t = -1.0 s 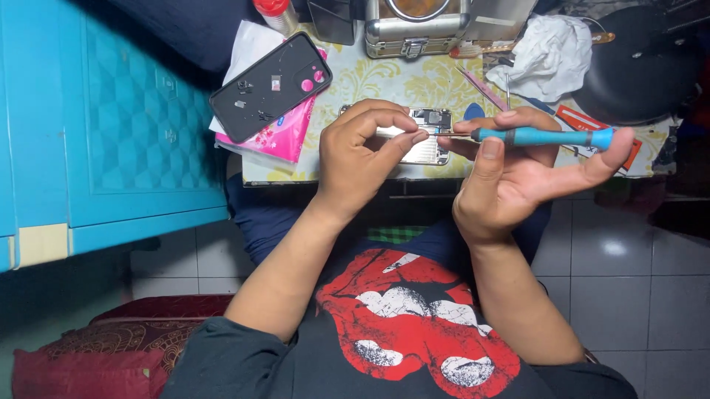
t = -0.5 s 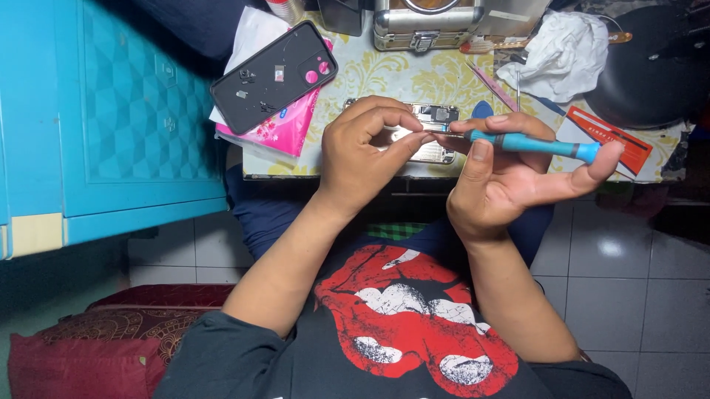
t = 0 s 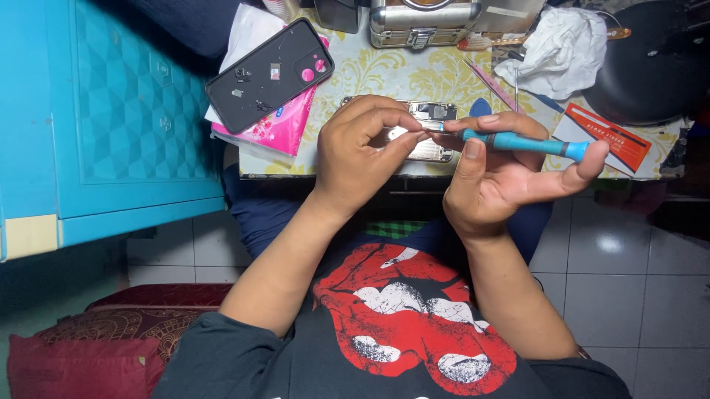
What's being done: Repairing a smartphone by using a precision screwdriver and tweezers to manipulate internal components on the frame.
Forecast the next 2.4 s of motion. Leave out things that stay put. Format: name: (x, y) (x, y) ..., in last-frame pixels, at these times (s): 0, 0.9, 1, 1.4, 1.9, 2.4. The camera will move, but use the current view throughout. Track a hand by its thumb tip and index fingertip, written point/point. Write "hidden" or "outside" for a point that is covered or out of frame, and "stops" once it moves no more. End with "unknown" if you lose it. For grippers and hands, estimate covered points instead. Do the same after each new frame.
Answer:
blue precision screwdriver: (510, 141) (507, 96) (495, 95) (471, 96) (463, 98) (457, 99)
left hand: (425, 129)/(416, 126) (414, 158)/(407, 121) (411, 156)/(414, 121) stops
right hand: (481, 135)/(593, 147) (482, 105)/(567, 76) (474, 106)/(544, 71) (456, 107)/(505, 76) (451, 109)/(491, 81) (451, 109)/(482, 81)

